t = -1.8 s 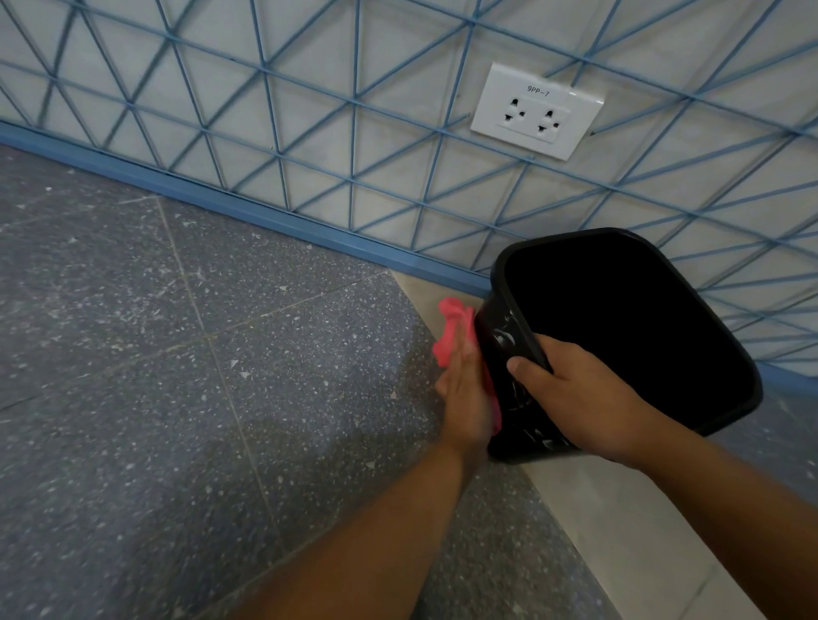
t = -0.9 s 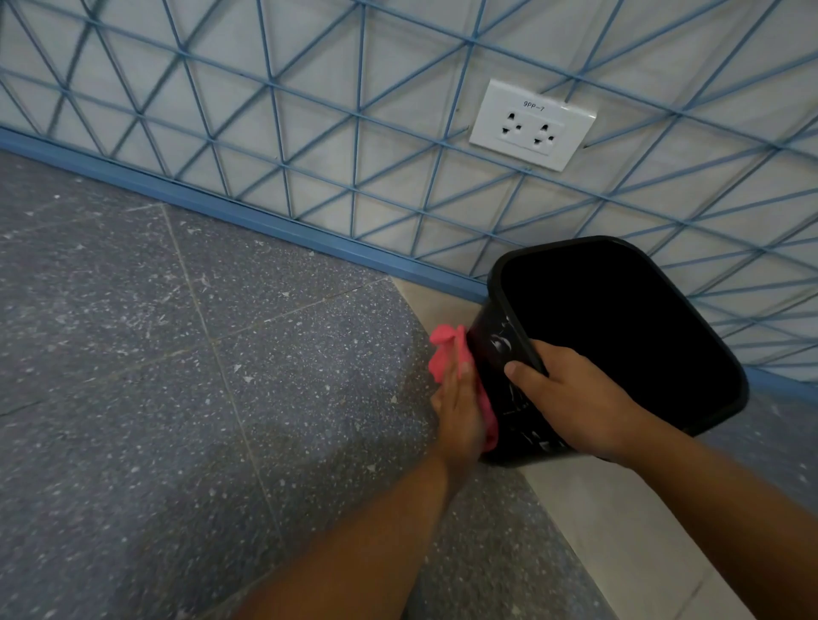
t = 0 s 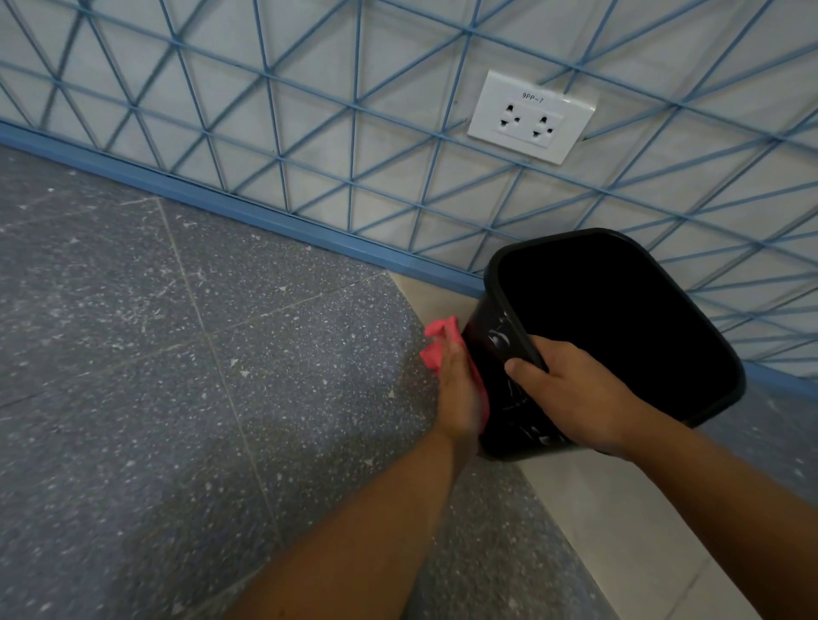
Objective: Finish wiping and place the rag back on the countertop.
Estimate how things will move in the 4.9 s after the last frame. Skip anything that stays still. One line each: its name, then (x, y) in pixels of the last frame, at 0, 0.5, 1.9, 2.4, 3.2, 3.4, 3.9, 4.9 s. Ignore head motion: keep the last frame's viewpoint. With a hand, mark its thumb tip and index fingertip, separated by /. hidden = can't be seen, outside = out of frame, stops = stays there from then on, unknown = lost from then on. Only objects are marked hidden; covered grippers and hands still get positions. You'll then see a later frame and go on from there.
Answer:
pink cleaning rag: (446, 352) (449, 344) (440, 339) (452, 349) (444, 355) (453, 376) (464, 397) (450, 390)
left hand: (462, 328)/(478, 319) (467, 329)/(463, 309) (458, 316)/(470, 306) (462, 340)/(461, 313) (462, 337)/(484, 325) (464, 378)/(472, 355) (483, 400)/(477, 373) (467, 367)/(479, 355)
right hand: (503, 355)/(493, 361) (504, 358)/(495, 365) (509, 360)/(505, 371) (509, 362)/(505, 373) (503, 352)/(498, 364) (501, 351)/(497, 363) (495, 336)/(495, 357) (497, 337)/(498, 359)

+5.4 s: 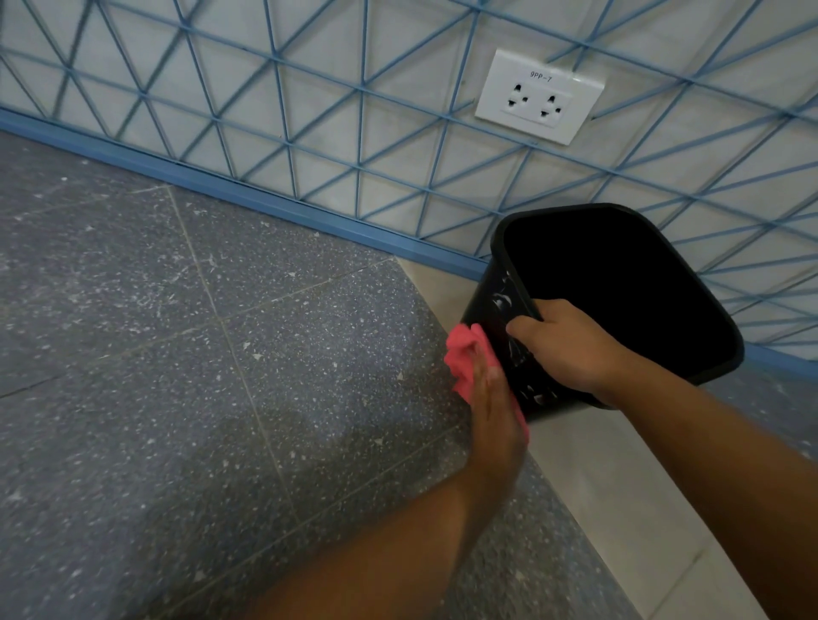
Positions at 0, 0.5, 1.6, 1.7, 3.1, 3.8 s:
pink cleaning rag: (468, 363) (461, 352) (461, 358) (452, 367) (463, 281) (461, 272)
black plastic trash bin: (599, 311) (600, 311) (593, 306) (593, 307) (588, 291) (593, 296)
left hand: (487, 359)/(477, 332) (485, 354)/(476, 332) (478, 366)/(473, 343) (470, 359)/(481, 352) (485, 285)/(507, 276) (474, 270)/(495, 269)
right hand: (505, 317)/(503, 338) (503, 317)/(500, 339) (500, 313)/(497, 335) (501, 314)/(498, 336) (513, 342)/(527, 352) (517, 344)/(535, 359)

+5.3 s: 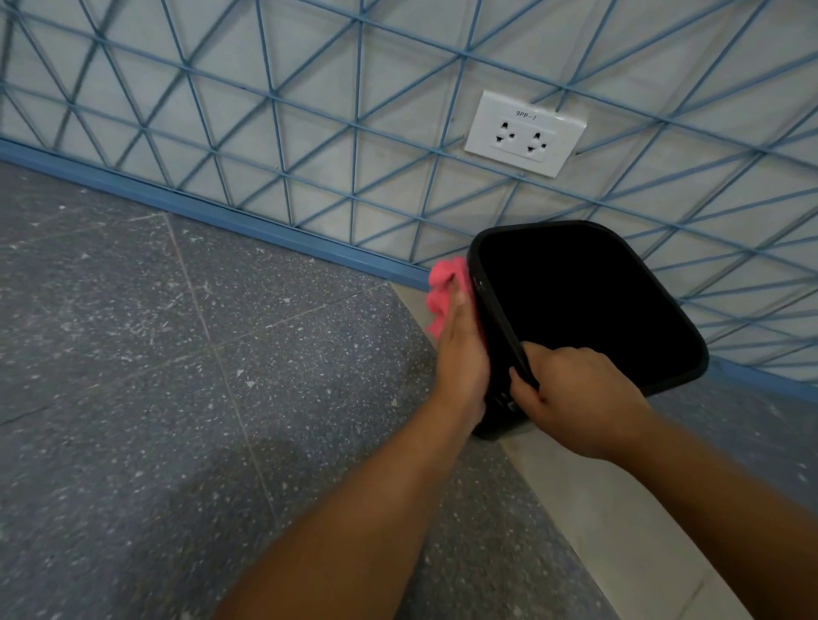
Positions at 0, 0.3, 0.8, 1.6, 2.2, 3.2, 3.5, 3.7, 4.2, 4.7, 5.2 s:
pink cleaning rag: (446, 295) (447, 298) (449, 296) (455, 297) (451, 268) (460, 319) (463, 347) (464, 348) (480, 341) (473, 355) (479, 353)
black plastic trash bin: (576, 323) (573, 322) (573, 322) (572, 321) (574, 324) (578, 316) (598, 341) stops
left hand: (466, 290)/(484, 286) (460, 300)/(490, 300) (456, 291)/(482, 293) (470, 306)/(483, 293) (454, 263)/(470, 262) (469, 323)/(492, 314) (483, 364)/(496, 339) (472, 354)/(500, 359) (475, 347)/(495, 329) (466, 355)/(486, 339) (474, 372)/(485, 357)
right hand: (506, 371)/(521, 383) (503, 370)/(518, 378) (504, 371)/(520, 380) (501, 372)/(514, 377) (502, 372)/(520, 380) (484, 346)/(508, 361) (484, 301)/(499, 336) (484, 306)/(501, 341) (494, 313)/(517, 344) (498, 319)/(518, 349) (499, 327)/(523, 359)

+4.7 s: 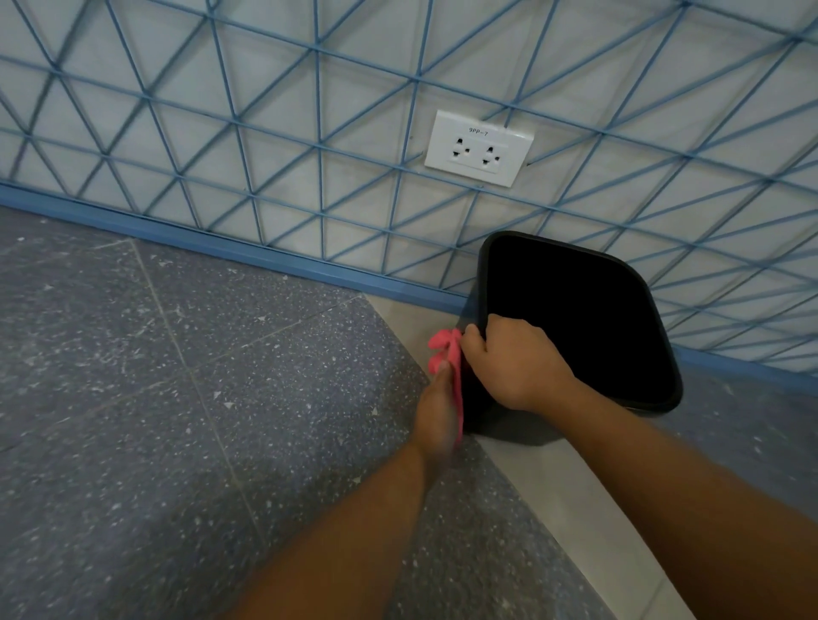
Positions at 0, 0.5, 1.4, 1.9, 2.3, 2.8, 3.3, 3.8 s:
pink cleaning rag: (447, 359) (453, 356) (384, 311) (358, 275) (338, 324) (326, 363) (357, 339) (358, 338)
left hand: (441, 359)/(459, 343) (449, 375)/(459, 360) (420, 270)/(423, 278) (372, 177)/(412, 225) (311, 302)/(334, 238) (323, 346)/(318, 339) (346, 300)/(342, 297) (348, 326)/(353, 309)
right hand: (465, 323)/(486, 350) (467, 330)/(491, 358) (484, 343)/(501, 335) (357, 199)/(344, 215) (342, 303)/(337, 284) (339, 355)/(352, 342) (397, 306)/(399, 310) (380, 332)/(381, 329)

